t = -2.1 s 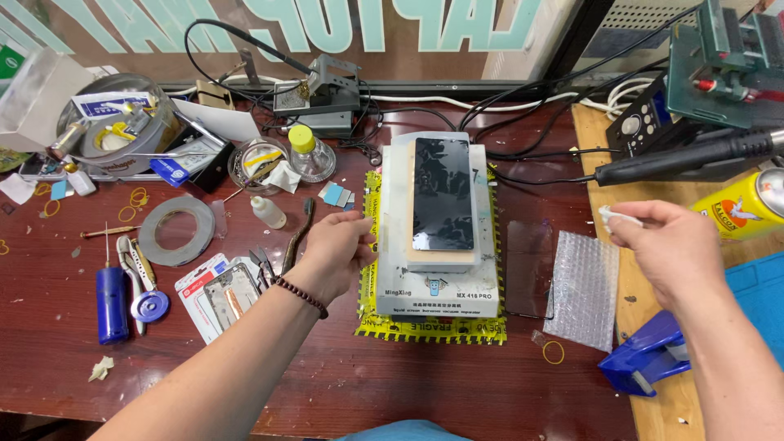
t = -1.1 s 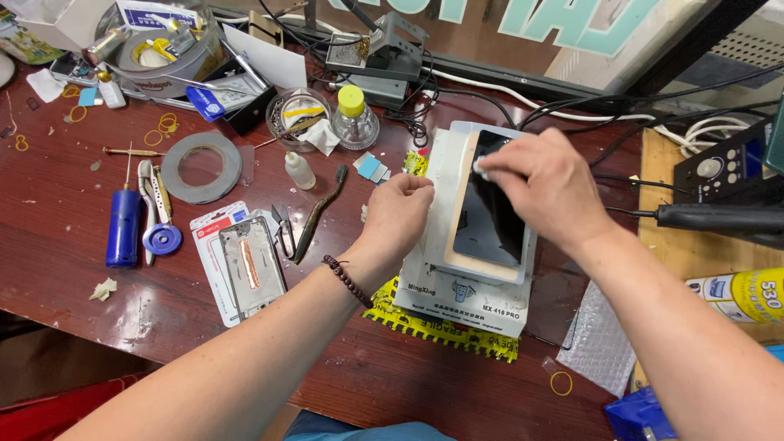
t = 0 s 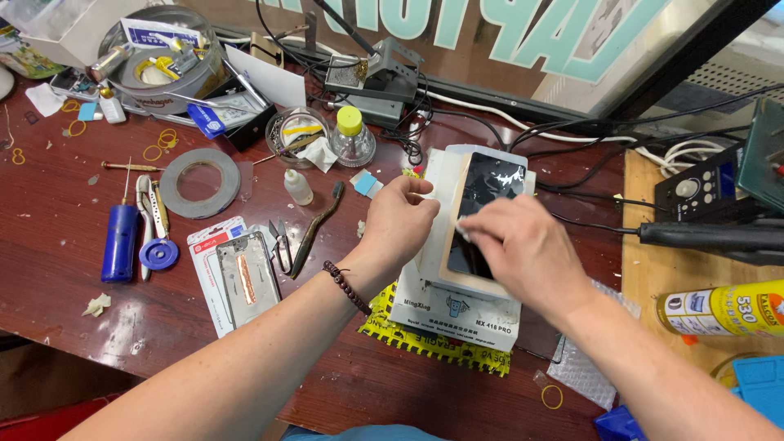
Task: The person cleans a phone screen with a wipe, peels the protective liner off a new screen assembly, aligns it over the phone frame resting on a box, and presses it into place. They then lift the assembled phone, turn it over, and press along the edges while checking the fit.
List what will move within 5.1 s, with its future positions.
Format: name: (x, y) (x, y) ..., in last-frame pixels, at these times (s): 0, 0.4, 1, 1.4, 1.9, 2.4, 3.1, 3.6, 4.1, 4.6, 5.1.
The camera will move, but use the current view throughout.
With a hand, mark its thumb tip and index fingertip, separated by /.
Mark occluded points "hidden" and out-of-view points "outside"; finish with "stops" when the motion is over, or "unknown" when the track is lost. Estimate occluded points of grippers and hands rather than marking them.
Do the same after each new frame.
crumpled white wipe: (462, 227) (478, 160) (486, 162) (475, 211) (457, 255) (459, 242) (494, 262) (455, 247) (562, 254) hidden hidden
left hand: (432, 203)/(427, 190) (432, 208)/(430, 191) (433, 209)/(425, 183) (428, 208)/(419, 180) (421, 213)/(420, 187) (420, 199)/(421, 168) (441, 221)/(434, 183) (414, 230)/(411, 227) (431, 238)/(426, 241) (448, 250)/(436, 246) (451, 252)/(439, 246)
right hand: (475, 236)/(468, 228) (484, 163)/(480, 158) (491, 162)/(488, 159) (482, 215)/(478, 213) (475, 270)/(463, 261) (473, 253)/(464, 248) (510, 275)/(501, 269) (475, 257)/(461, 251) (562, 256)/(550, 247) (518, 253)/(510, 260) (535, 242)/(526, 246)

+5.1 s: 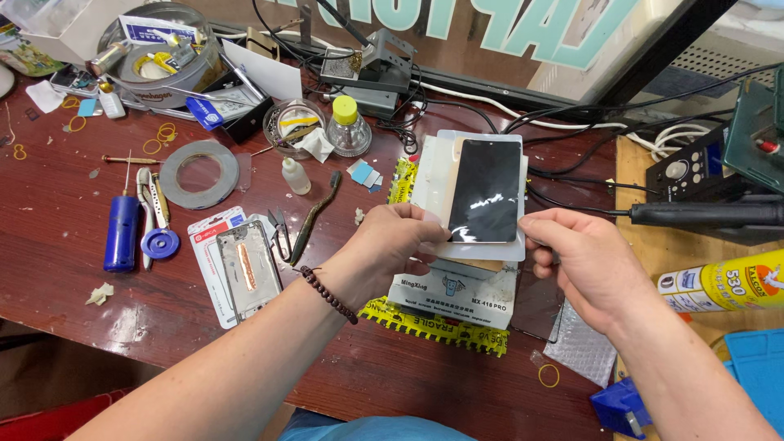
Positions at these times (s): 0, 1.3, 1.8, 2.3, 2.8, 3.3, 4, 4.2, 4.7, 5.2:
crumpled white wipe: hidden (533, 215) (561, 193) (496, 172) (469, 212) (467, 155) (576, 271) (576, 307) hidden hidden
black phone screen with copper back: (485, 191) (477, 199) (478, 198) (478, 200) (476, 201) (476, 201) (468, 205) (460, 205) (455, 202) (463, 201)
left hand: (447, 236)/(436, 231) (441, 247)/(424, 223) (437, 241)/(417, 216) (446, 226)/(412, 178) (434, 202)/(411, 174) (464, 205)/(426, 155) (453, 140)/(455, 136) (440, 138)/(446, 135) (447, 149)/(441, 146) (456, 142)/(458, 134)
right hand: (529, 224)/(521, 229) (521, 222)/(523, 211) (542, 192)/(547, 181) (498, 174)/(502, 165) (475, 227)/(475, 222) (473, 169)/(477, 161) (583, 268)/(590, 268) (599, 293)/(613, 294) (537, 234)/(534, 239) (505, 153)/(514, 145)

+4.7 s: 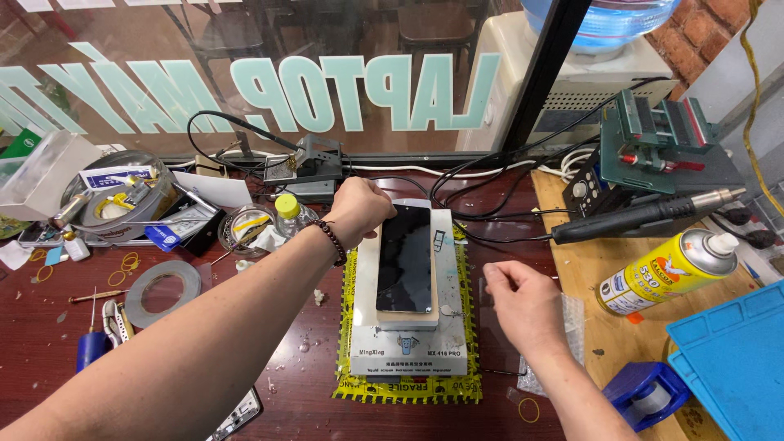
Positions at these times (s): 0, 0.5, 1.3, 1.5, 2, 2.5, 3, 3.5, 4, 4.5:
black phone screen with copper back: (404, 258) (409, 256) (415, 263) (416, 262) (410, 240) (405, 237) (402, 248) (400, 255) (414, 262) (422, 263)
left hand: (391, 212)/(386, 210) (397, 204)/(397, 197) (412, 218)/(409, 211) (414, 217)/(412, 212) (394, 193)/(393, 180) (362, 198)/(363, 188) (373, 209)/(377, 201) (380, 214)/(382, 208) (388, 221)/(389, 213) (394, 220)/(398, 217)
right hand: (487, 268)/(489, 273) (439, 204)/(447, 195) (445, 198)/(443, 193) (445, 202)/(443, 196) (446, 203)/(448, 198) (467, 193)/(437, 217) (458, 210)/(431, 229) (432, 253)/(432, 241) (574, 272)/(576, 271) (564, 336)/(564, 321)

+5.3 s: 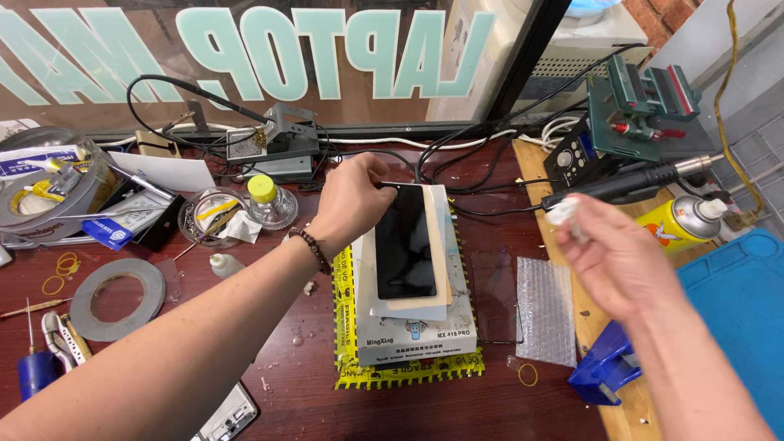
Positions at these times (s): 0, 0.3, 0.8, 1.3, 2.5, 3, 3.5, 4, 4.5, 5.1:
crumpled white wipe: (564, 213) (739, 198) (676, 193) (599, 187) (419, 223) (413, 211) (407, 200) hidden hidden (418, 219)
left hand: (390, 192)/(383, 172) (411, 224)/(396, 184) (409, 292)/(393, 196) (414, 292)/(408, 207) (425, 293)/(415, 203) (425, 293)/(413, 204) (424, 295)/(414, 202) (425, 293)/(411, 199) stops
right hand: (588, 211)/(574, 203) (738, 198)/(746, 188) (705, 205)/(711, 201) (605, 192)/(613, 188) (438, 227)/(442, 225) (431, 195)/(435, 195) (429, 207)/(430, 200) (426, 226)/(425, 221) (432, 222)/(433, 217) (437, 222)/(440, 217)

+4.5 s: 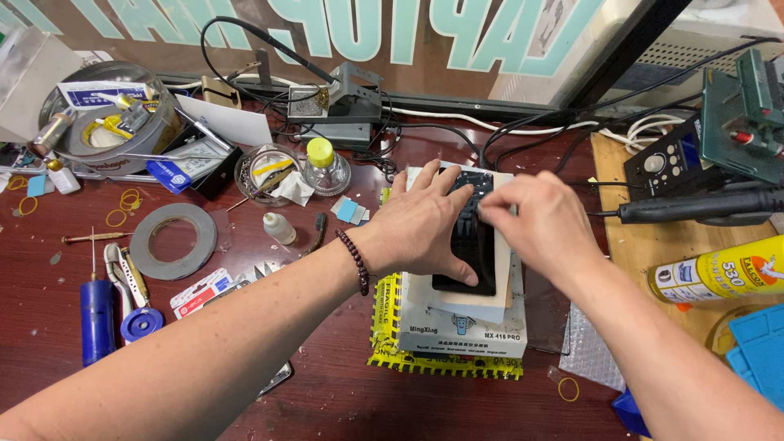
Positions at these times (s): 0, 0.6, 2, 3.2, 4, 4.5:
crumpled white wipe: hidden (490, 217) (478, 258) (522, 303) (548, 251) (544, 255)
left hand: (467, 288)/(466, 188) (467, 289)/(464, 189) (473, 285)/(468, 188) (437, 247)/(429, 243) (436, 241)/(440, 234) (441, 243)/(448, 240)
right hand: (487, 215)/(489, 209) (492, 215)/(496, 210) (490, 265)/(486, 258) (520, 302)/(514, 290) (547, 236)/(535, 229) (540, 236)/(522, 227)

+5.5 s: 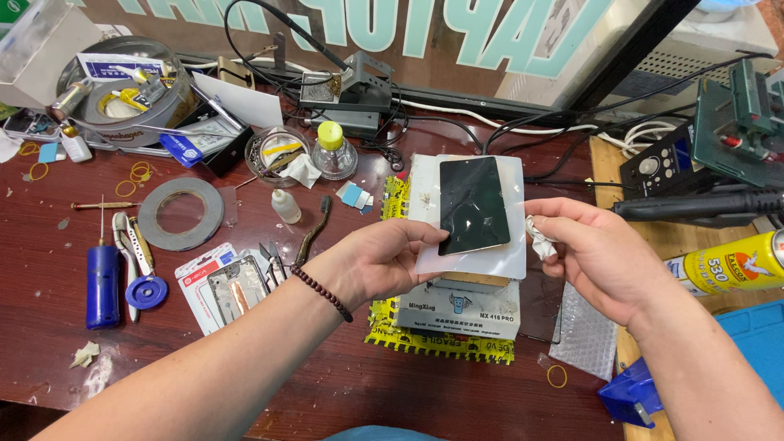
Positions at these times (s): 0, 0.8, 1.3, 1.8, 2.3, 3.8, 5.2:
crumpled white wipe: (540, 241) (540, 242) (539, 247) (538, 249) (448, 219) hidden hidden
black phone screen with copper back: (472, 205) (473, 207) (472, 210) (470, 212) (462, 222) (459, 206) (433, 188)
translucent white plastic sheet: (472, 219) (473, 221) (472, 223) (469, 223) (454, 235) (454, 227) hidden
left hand: (439, 232)/(452, 236) (435, 242)/(448, 236) (436, 246)/(449, 238) (434, 246)/(449, 238) (434, 258)/(442, 242) (424, 213)/(432, 221) (421, 139)/(434, 129)
right hand: (538, 222)/(519, 213) (544, 221)/(521, 214) (540, 229)/(519, 219) (539, 232)/(519, 224) (450, 217)/(450, 210) (484, 224)/(486, 220) (488, 144)/(443, 158)

